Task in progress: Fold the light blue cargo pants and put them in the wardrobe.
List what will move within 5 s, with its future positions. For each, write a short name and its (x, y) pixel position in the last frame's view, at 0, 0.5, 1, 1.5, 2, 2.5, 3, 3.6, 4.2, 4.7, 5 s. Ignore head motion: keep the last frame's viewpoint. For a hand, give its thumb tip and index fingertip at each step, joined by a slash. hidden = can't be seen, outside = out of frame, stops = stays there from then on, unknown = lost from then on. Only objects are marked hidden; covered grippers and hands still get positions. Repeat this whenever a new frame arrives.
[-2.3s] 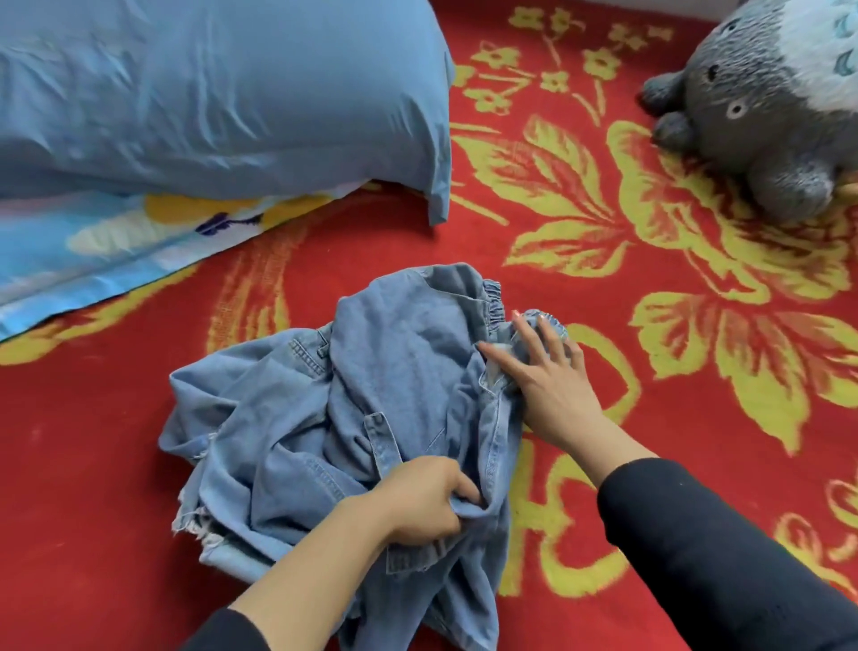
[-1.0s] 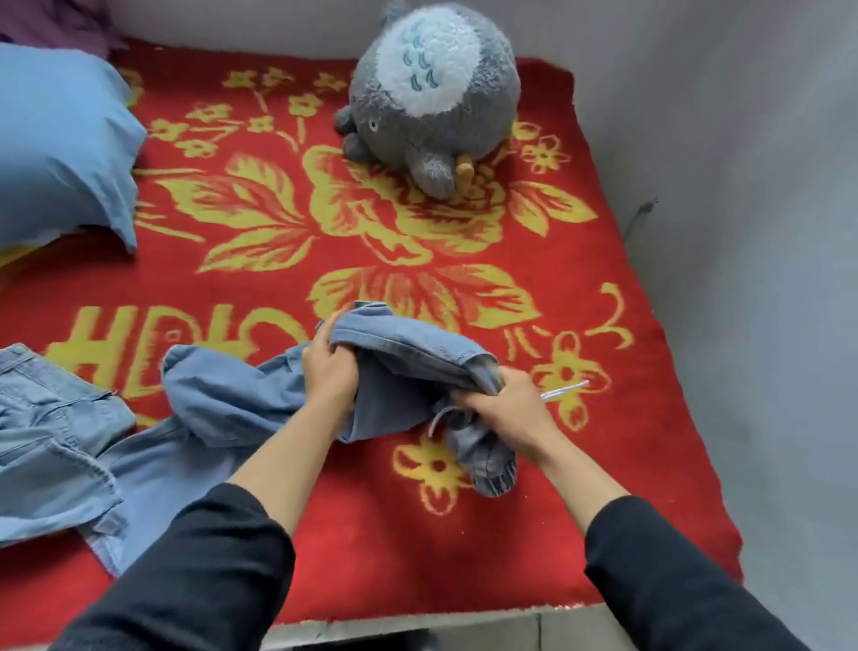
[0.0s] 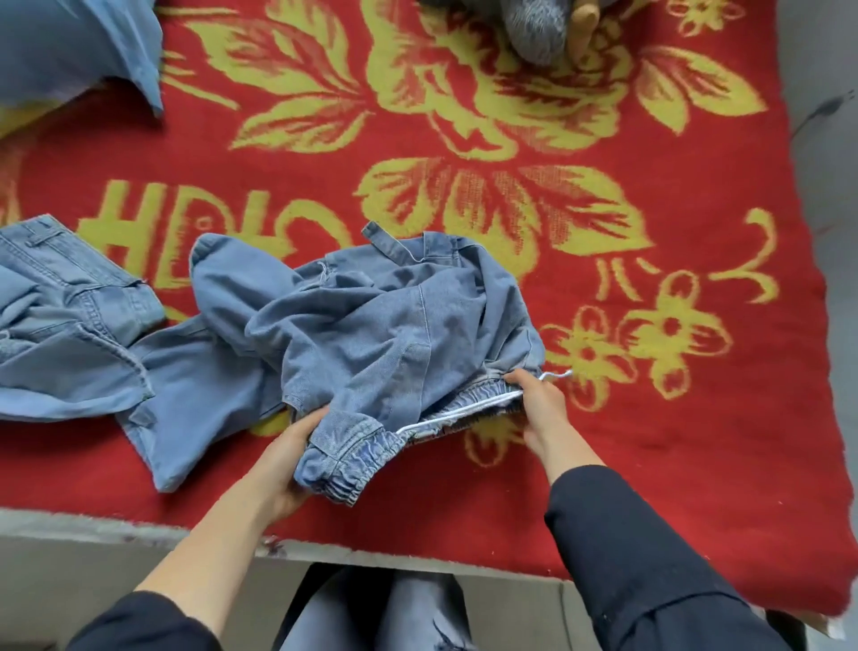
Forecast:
light blue cargo pants: (369, 352) (329, 315) hidden hidden outside hidden (407, 300) (386, 394) (398, 364) (400, 373) (400, 373)
left hand: (338, 408)/(354, 419) (179, 204)/(207, 230) unknown
right hand: (497, 379)/(502, 379) (686, 132)/(655, 126) unknown

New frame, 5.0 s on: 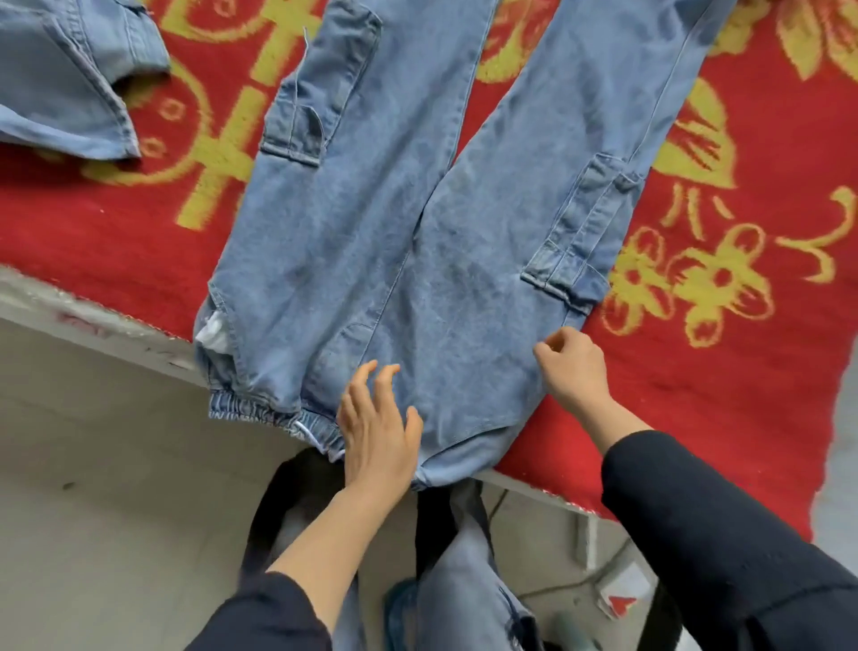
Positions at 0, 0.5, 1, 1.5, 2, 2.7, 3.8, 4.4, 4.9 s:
light blue cargo pants: (429, 228) (425, 233) (383, 197) (362, 150) (360, 103) (409, 94) (395, 68) (372, 119) (339, 178)
left hand: (412, 411)/(395, 366) (481, 437)/(479, 378) (299, 370)/(282, 355) (239, 326)/(199, 323) (192, 269)/(140, 235) (369, 78)/(354, 47) (302, 25)/(301, 64) (271, 234)/(220, 194) (217, 266)/(233, 295)
right hand: (541, 345)/(543, 349) (563, 283)/(578, 295) (425, 109)/(453, 98) (307, 228)/(309, 201) (346, 184)/(346, 155) (554, 23)/(559, 36) outside (361, 197)/(392, 159) (287, 334)/(296, 327)

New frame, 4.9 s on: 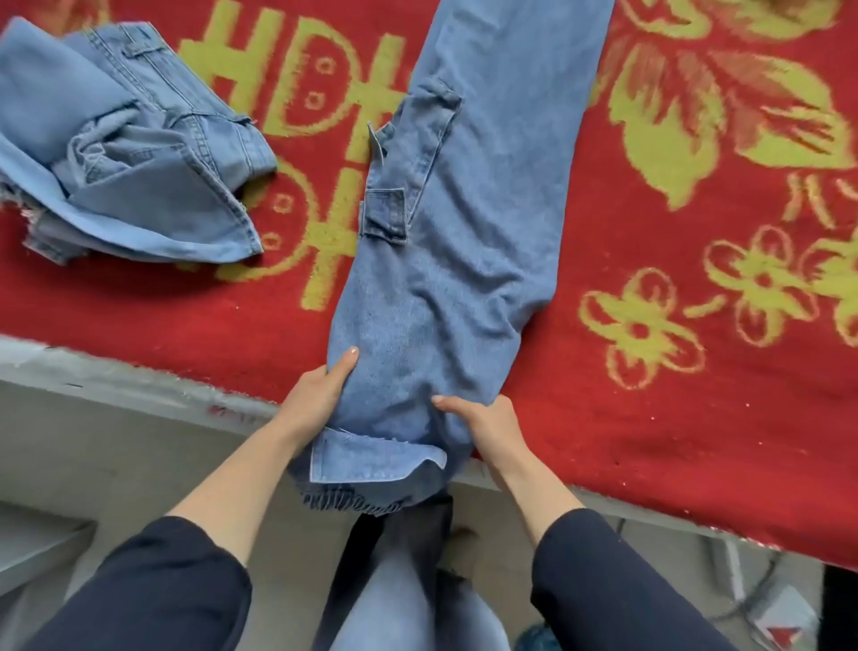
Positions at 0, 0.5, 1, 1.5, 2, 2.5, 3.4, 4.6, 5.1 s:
light blue cargo pants: (463, 242) (503, 478) (521, 370) (514, 203) (510, 205) (515, 187) (510, 202) (516, 220) (518, 224)
left hand: (360, 345)/(367, 367) outside (434, 421)/(457, 435) (460, 126)/(492, 141) (466, 153)/(427, 135) (455, 270)/(423, 275) (391, 341)/(410, 355) (411, 362)/(430, 364) (483, 329)/(463, 314)
right hand: (433, 400)/(438, 391) outside (635, 502)/(580, 448) (609, 163)/(595, 151) (571, 161)/(576, 149) (572, 303)/(575, 320) (611, 346)/(599, 366) (570, 367)/(580, 371) (586, 367)/(581, 367)

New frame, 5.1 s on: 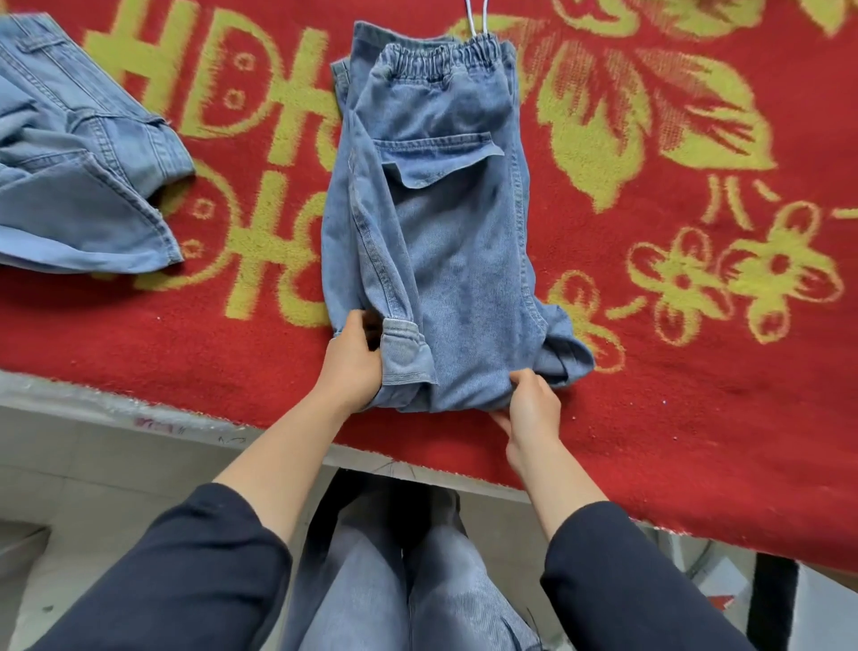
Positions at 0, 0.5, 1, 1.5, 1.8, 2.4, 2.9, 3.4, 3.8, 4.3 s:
light blue cargo pants: (436, 235) (436, 233) (436, 234) (438, 230) (425, 240) (428, 256) (426, 251) (434, 301) (428, 270) (425, 285)
left hand: (402, 340)/(385, 324) (406, 310)/(408, 310) (426, 328)/(440, 328) (366, 303)/(385, 298) (311, 305)/(319, 306) (400, 457)/(407, 369) (395, 419)/(418, 345) (374, 338)/(377, 357) (429, 202)/(428, 161) (419, 212)/(398, 195)
right hand: (506, 375)/(499, 376) (519, 371)/(515, 375) (546, 340)/(538, 348) (585, 333)/(580, 344) (550, 352)/(544, 363) (465, 435)/(471, 356) (491, 382)/(463, 360) (500, 335)/(513, 339) (477, 194)/(479, 184) (465, 235)/(446, 184)

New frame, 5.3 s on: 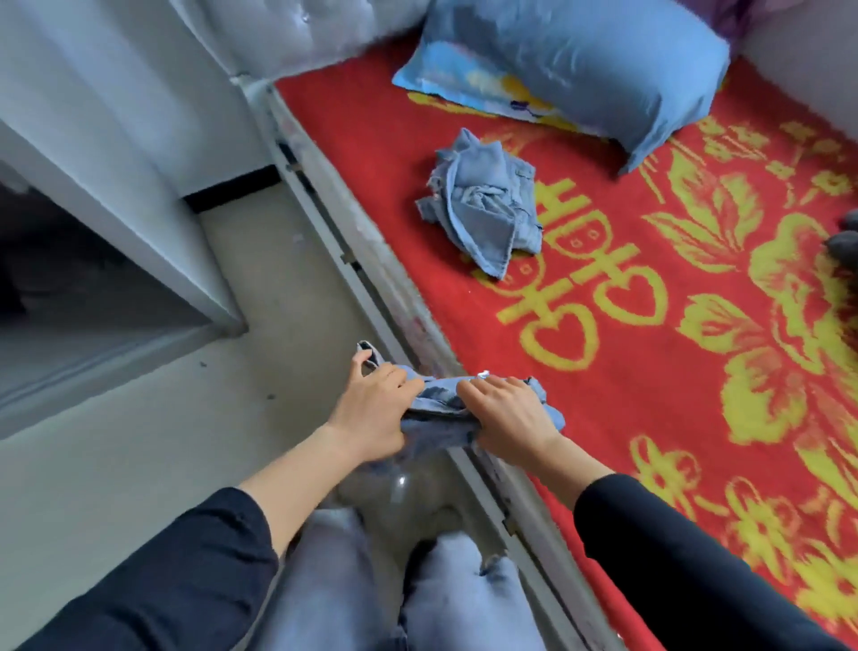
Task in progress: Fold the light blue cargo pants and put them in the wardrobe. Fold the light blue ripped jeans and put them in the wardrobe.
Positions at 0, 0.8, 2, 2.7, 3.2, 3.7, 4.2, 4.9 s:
light blue cargo pants: (442, 413) outside outside outside outside outside hidden hidden
left hand: (388, 440)/(408, 401) outside outside outside outside outside (250, 236)/(274, 217) (449, 181)/(459, 179)
right hand: (480, 422)/(472, 401) outside (33, 354)/(26, 354) (28, 365)/(15, 350) outside outside (283, 271)/(325, 255) (491, 220)/(510, 221)

